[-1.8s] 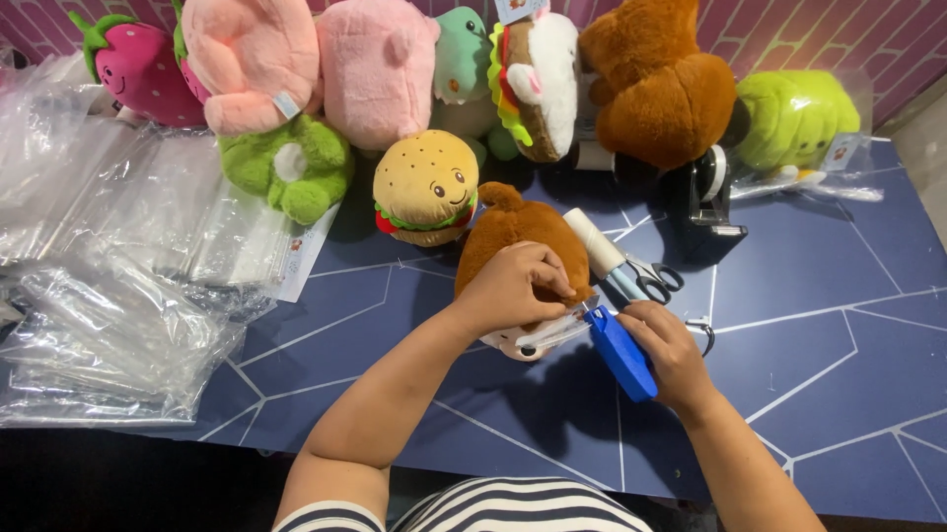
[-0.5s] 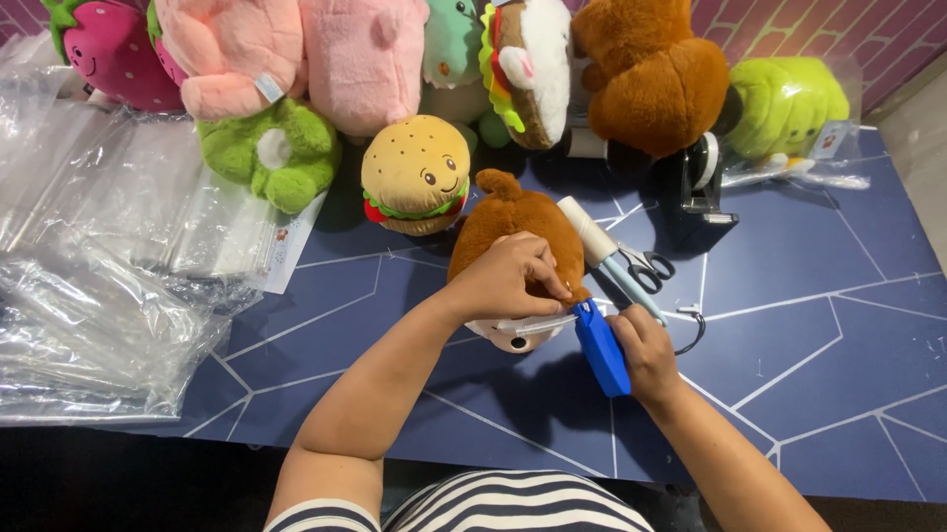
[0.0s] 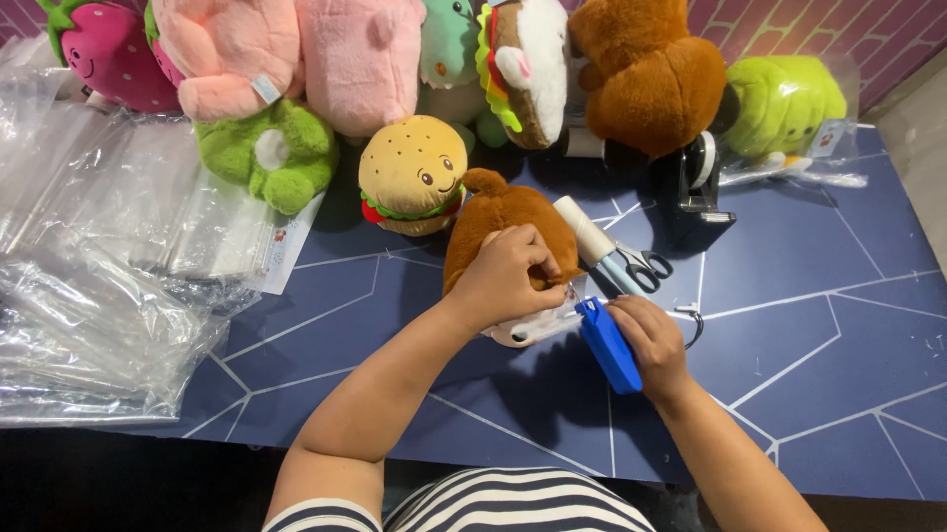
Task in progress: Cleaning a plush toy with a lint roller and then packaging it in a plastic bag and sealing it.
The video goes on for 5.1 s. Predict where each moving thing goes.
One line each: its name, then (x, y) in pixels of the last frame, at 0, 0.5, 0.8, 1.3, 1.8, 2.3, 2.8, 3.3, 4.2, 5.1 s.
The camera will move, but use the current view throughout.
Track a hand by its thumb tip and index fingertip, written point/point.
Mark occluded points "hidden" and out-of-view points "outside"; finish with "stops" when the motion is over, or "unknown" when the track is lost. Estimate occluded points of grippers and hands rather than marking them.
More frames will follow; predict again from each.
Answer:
blue tagging gun: (610, 346) (703, 352) (765, 280) (754, 309) (744, 309) (750, 322) stops
clear plastic bag: hidden hidden hidden hidden hidden hidden hidden (100, 343) (391, 296) (518, 338)
left hand: (564, 294)/(554, 280) (557, 290)/(554, 278) (566, 306)/(569, 276) (526, 260)/(526, 226) (419, 259)/(415, 248) (500, 343)/(461, 226) (399, 300)/(376, 243) (176, 335)/(149, 317) (225, 354)/(271, 308) (447, 361)/(466, 366)
right hand: (601, 327)/(605, 306) (690, 324)/(701, 316) (759, 309)/(789, 279) (740, 325)/(781, 310) (730, 304)/(769, 291) (536, 340)/(586, 242) (535, 342)/(579, 254) (536, 346)/(581, 261) (580, 360)/(582, 298) (539, 329)/(546, 267)

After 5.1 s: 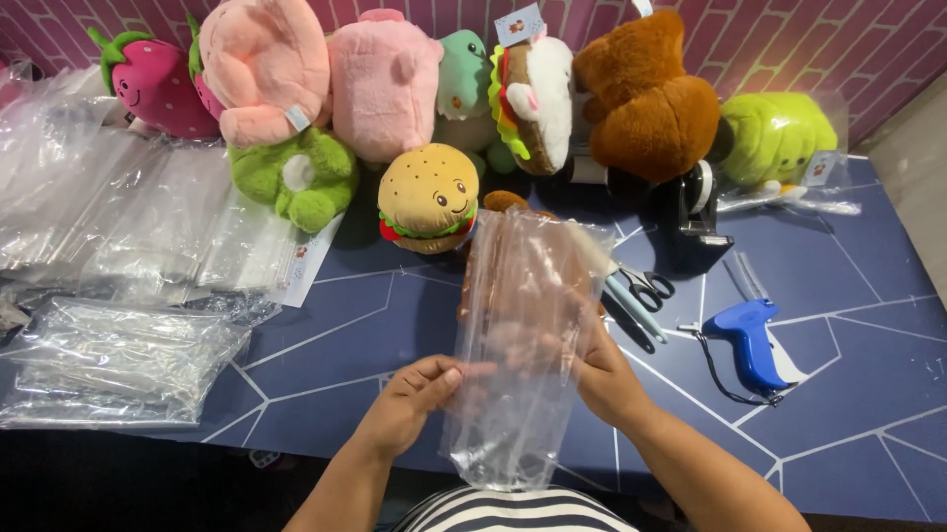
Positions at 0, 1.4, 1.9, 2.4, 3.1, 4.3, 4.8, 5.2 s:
brown plush animal with white face: (527, 278) (533, 269) (529, 279) (523, 289) (561, 415) (543, 419) (566, 384) (537, 385)
clear plastic bag: (525, 352) (403, 359) (360, 354) (349, 355) (389, 336) (424, 335) (548, 245) (522, 249)
left hand: (458, 373)/(476, 378) (416, 378)/(395, 321) (464, 384)/(444, 313) (462, 395)/(434, 360) (468, 340)/(492, 331) (488, 443)/(488, 410) (515, 367)/(518, 328) (474, 373)/(475, 331)
right hand: (546, 343)/(552, 285) (561, 325)/(576, 282) (624, 259)/(617, 245) (513, 252)/(539, 211) (593, 402)/(529, 323) (576, 384)/(570, 349) (620, 376)/(620, 332) (592, 406)/(596, 343)

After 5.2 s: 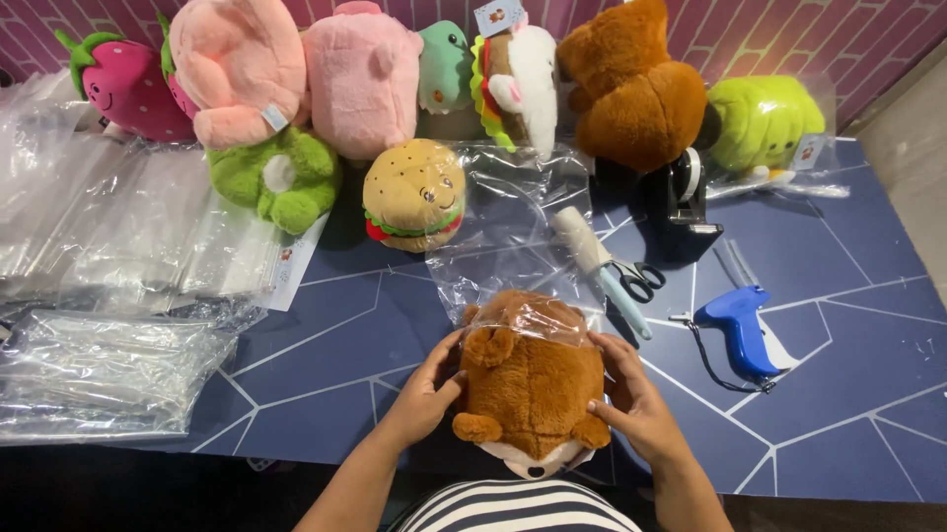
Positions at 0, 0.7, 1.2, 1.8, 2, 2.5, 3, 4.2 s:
brown plush animal with white face: (531, 381) (523, 376) (522, 374) (521, 369) (521, 365) (520, 354) (509, 346) (515, 338)
clear plastic bag: (512, 244) (516, 252) (518, 256) (517, 253) (514, 252) (524, 265) (520, 270) (522, 292)
left hand: (467, 371)/(467, 329) (464, 361)/(459, 347) (462, 373)/(478, 348) (454, 398)/(453, 336) (460, 398)/(456, 339) (464, 390)/(456, 352) (434, 373)/(441, 350) (477, 408)/(456, 351)
right hand: (587, 401)/(589, 337) (573, 389)/(585, 350) (575, 386)/(581, 358) (589, 406)/(584, 353) (570, 423)/(584, 349) (575, 408)/(585, 360) (585, 406)/(577, 364) (560, 400)/(594, 360)

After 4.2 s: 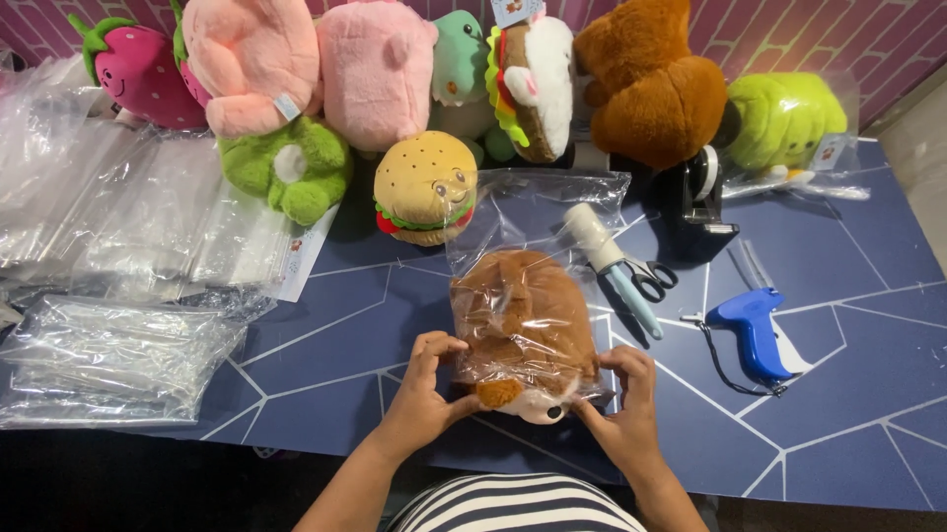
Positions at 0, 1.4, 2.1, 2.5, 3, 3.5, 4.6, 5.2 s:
brown plush animal with white face: (524, 334) (522, 312) (517, 306) (526, 302) (526, 302) (526, 298) (533, 284) (521, 276)
clear plastic bag: (533, 288) (526, 330) (517, 327) (531, 332) (531, 332) (545, 338) (553, 313) (543, 306)
left hand: (485, 404)/(464, 346) (484, 380)/(477, 362) (483, 380)/(467, 357) (453, 389)/(439, 369) (445, 415)/(466, 409) (572, 338)/(581, 295) (567, 316)/(560, 251) (464, 289)/(414, 276)
right hand: (568, 397)/(604, 358) (553, 395)/(585, 372) (543, 391)/(567, 364) (584, 388)/(594, 369) (632, 391)/(629, 380) (645, 365)/(665, 352) (554, 362)/(577, 312) (570, 328)/(587, 292)

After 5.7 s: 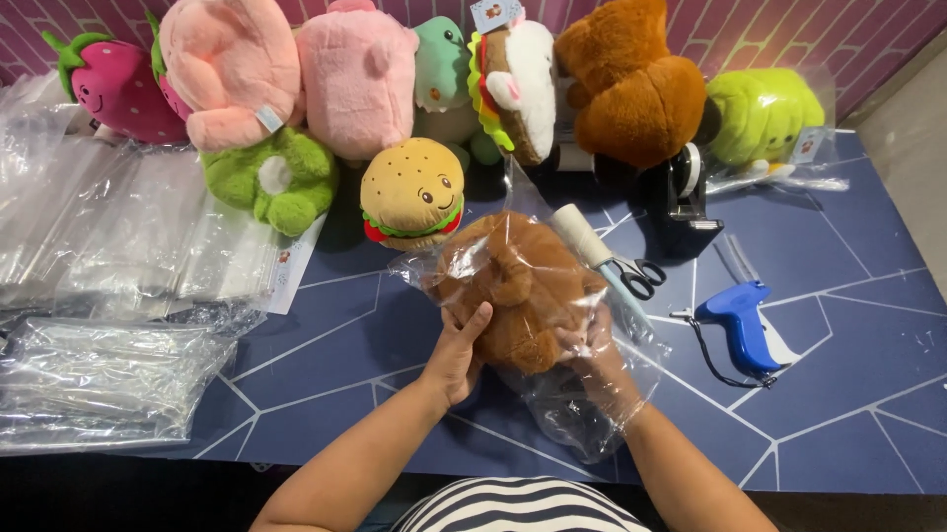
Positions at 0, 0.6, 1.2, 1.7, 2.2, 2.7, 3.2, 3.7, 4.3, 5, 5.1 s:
brown plush animal with white face: (518, 290) (520, 281) (533, 289) (539, 235) (558, 237) stops
clear plastic bag: (540, 318) (541, 309) (548, 322) (538, 258) (537, 256) (538, 247) (541, 248) (540, 259) (538, 261) (538, 269) (538, 271)
left hand: (493, 298)/(460, 283) (508, 302)/(459, 285) (497, 311)/(466, 270) (494, 236)/(457, 214) (516, 363)/(442, 291) (472, 318)/(489, 306) (459, 336)/(488, 322) (451, 338)/(475, 340) (452, 336)/(461, 331) (457, 353)/(449, 325) (461, 362)/(456, 337)
right hand: (558, 330)/(578, 303) (561, 316)/(586, 302) (560, 442)/(552, 383) (526, 365)/(514, 324) (588, 355)/(629, 346) (605, 301)/(609, 288) (632, 303)/(623, 294) (620, 321)/(607, 307) (620, 327)/(608, 299) (629, 353)/(627, 318) (631, 354)/(629, 322)

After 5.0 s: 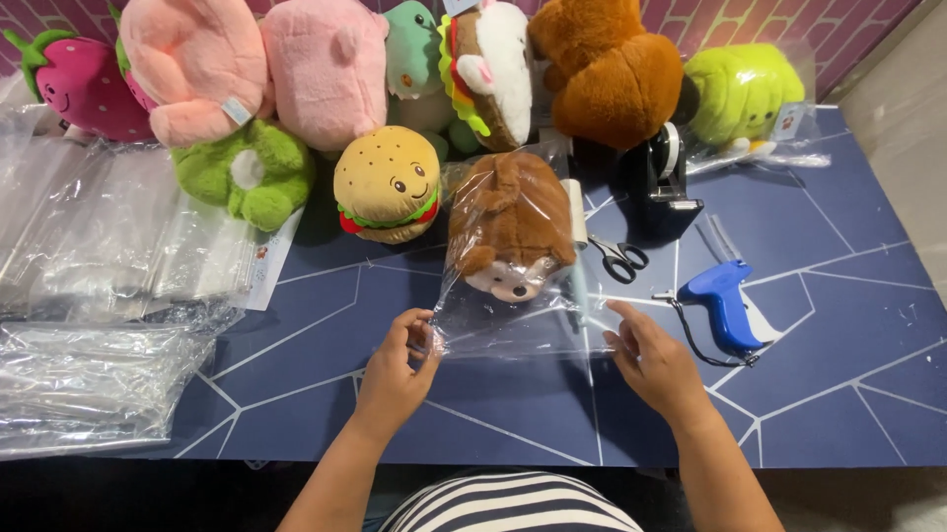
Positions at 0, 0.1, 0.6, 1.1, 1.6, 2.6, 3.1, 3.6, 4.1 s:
left hand: (436, 344)/(428, 316) (441, 353)/(436, 328) (442, 366)/(455, 353) (453, 368)/(451, 339) (448, 357)/(450, 340) (446, 350)/(443, 329) (435, 361)/(442, 327) (442, 365)/(445, 329) (431, 367)/(441, 329)
right hand: (612, 337)/(609, 303) (614, 339)/(611, 306) (603, 346)/(590, 341) (601, 351)/(598, 327) (607, 342)/(601, 331) (602, 348)/(597, 317) (604, 363)/(593, 318) (604, 346)/(598, 316) (612, 355)/(601, 319)

